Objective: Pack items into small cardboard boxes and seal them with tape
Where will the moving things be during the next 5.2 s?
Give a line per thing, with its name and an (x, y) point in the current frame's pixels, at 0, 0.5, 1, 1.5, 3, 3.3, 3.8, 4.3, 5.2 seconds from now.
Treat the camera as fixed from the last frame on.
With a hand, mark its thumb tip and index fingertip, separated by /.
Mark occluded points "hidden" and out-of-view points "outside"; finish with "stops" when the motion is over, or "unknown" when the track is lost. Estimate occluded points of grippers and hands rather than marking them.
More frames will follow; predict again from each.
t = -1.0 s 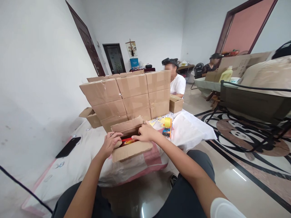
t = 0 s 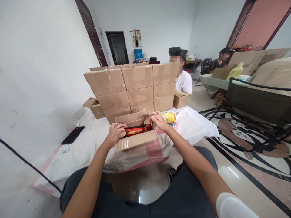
orange and blue tape dispenser with yellow roll: (170, 120) (170, 120) (170, 120) (170, 120) (167, 119) (169, 121) (167, 122) (167, 124) (165, 127)
left hand: (121, 129)/(126, 134) (121, 130)/(126, 134) (116, 127)/(122, 124) (121, 127)/(121, 121) (126, 132)/(131, 129) (126, 132)/(131, 129) (126, 133)/(131, 128) (162, 144)/(162, 134) (159, 135)/(158, 137)
right hand: (150, 116)/(148, 124) (146, 125)/(150, 126) (156, 117)/(151, 111) (153, 121)/(148, 111) (166, 120)/(169, 119) (164, 121)/(169, 121) (164, 122)/(164, 122) (162, 129)/(161, 128) (166, 127)/(159, 132)

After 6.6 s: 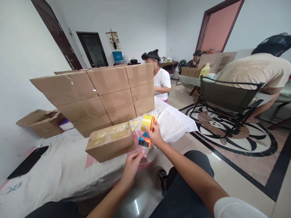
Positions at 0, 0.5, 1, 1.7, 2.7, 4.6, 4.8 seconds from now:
orange and blue tape dispenser with yellow roll: (147, 130) (146, 131) (146, 130) (146, 132) (145, 134) (149, 132) (153, 128)
strip of clear tape: hidden hidden (144, 144) (142, 145) (141, 150) (144, 166) (145, 167)
left hand: (144, 151)/(146, 157) (142, 147)/(143, 158) (142, 149)/(143, 159) (142, 149)/(143, 158) (144, 153)/(140, 162) (144, 158)/(143, 172) (145, 160)/(146, 171)
right hand: (145, 126)/(144, 130) (147, 125)/(147, 130) (148, 124)/(147, 130) (150, 124)/(143, 127) (147, 124)/(143, 126) (150, 120)/(146, 124) (156, 116)/(150, 120)

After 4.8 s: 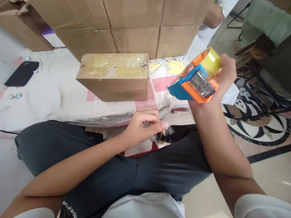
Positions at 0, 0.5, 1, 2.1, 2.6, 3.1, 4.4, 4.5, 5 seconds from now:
orange and blue tape dispenser with yellow roll: (196, 78) (186, 75) hidden (187, 77) stops
strip of clear tape: (167, 131) (165, 126) (153, 108) (129, 55) (109, 48) (103, 64) (107, 69) (108, 68) (114, 64)
left hand: (170, 123)/(164, 135) (168, 122)/(170, 122) (154, 108)/(156, 99) (146, 131)/(145, 124) (108, 92)/(98, 67) (100, 92)/(93, 72) (104, 91)/(112, 78) (104, 91)/(112, 79) (107, 90)/(111, 79)
right hand: (226, 47)/(197, 60) (190, 60)/(184, 66) unknown

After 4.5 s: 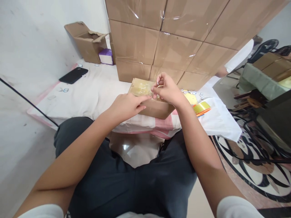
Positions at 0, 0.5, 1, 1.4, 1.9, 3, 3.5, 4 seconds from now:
small cardboard box with old tape on its flaps: (152, 99) (152, 99) (149, 99) (155, 101) (155, 102) (268, 106) (220, 90) (218, 84)
strip of clear tape: (152, 93) (154, 90) (153, 89) (167, 94) (167, 94) hidden hidden hidden
left hand: (143, 106)/(150, 99) (144, 106)/(148, 99) (146, 105)/(148, 97) (154, 106)/(159, 98) (155, 108)/(159, 100) (156, 119)/(159, 113) (151, 123)/(153, 114) (158, 123)/(159, 115)
right hand: (150, 90)/(158, 82) (157, 87)/(159, 87) (160, 88)/(166, 85) (174, 103)/(180, 90) (170, 121)/(181, 95) (263, 113)/outside (221, 93)/(235, 92) (222, 83)/(236, 80)

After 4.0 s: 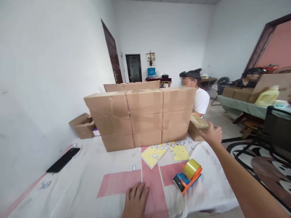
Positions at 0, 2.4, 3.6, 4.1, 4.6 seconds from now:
small cardboard box with torn side flaps: (83, 127) (79, 134) hidden (108, 181) (116, 181)
purple tissue pack: (96, 132) (99, 134) (133, 202) (128, 199) outside
left hand: (151, 203)/(150, 188) (79, 134)/(78, 135) unknown
right hand: (198, 130)/(208, 124) (95, 133)/(99, 128) outside/(142, 215) outside/(126, 181) outside

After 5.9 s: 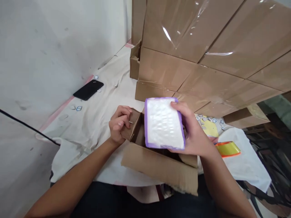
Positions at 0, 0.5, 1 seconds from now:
small cardboard box with torn side flaps: (158, 151) (155, 134) (154, 133)
purple tissue pack: (164, 124) (168, 133) (172, 134)
left hand: (123, 121)/(128, 130) (116, 127)/(128, 133) (119, 130)/(131, 133)
right hand: (161, 143)/(171, 101) (170, 147)/(167, 119) (176, 145)/(171, 116)

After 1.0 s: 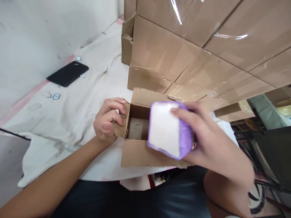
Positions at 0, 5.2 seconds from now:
small cardboard box with torn side flaps: (150, 130) (159, 127)
purple tissue pack: (170, 130) (158, 127)
left hand: (104, 126)/(122, 128) (126, 134)/(136, 120)
right hand: (173, 142)/(170, 110) (188, 137)/(185, 124)

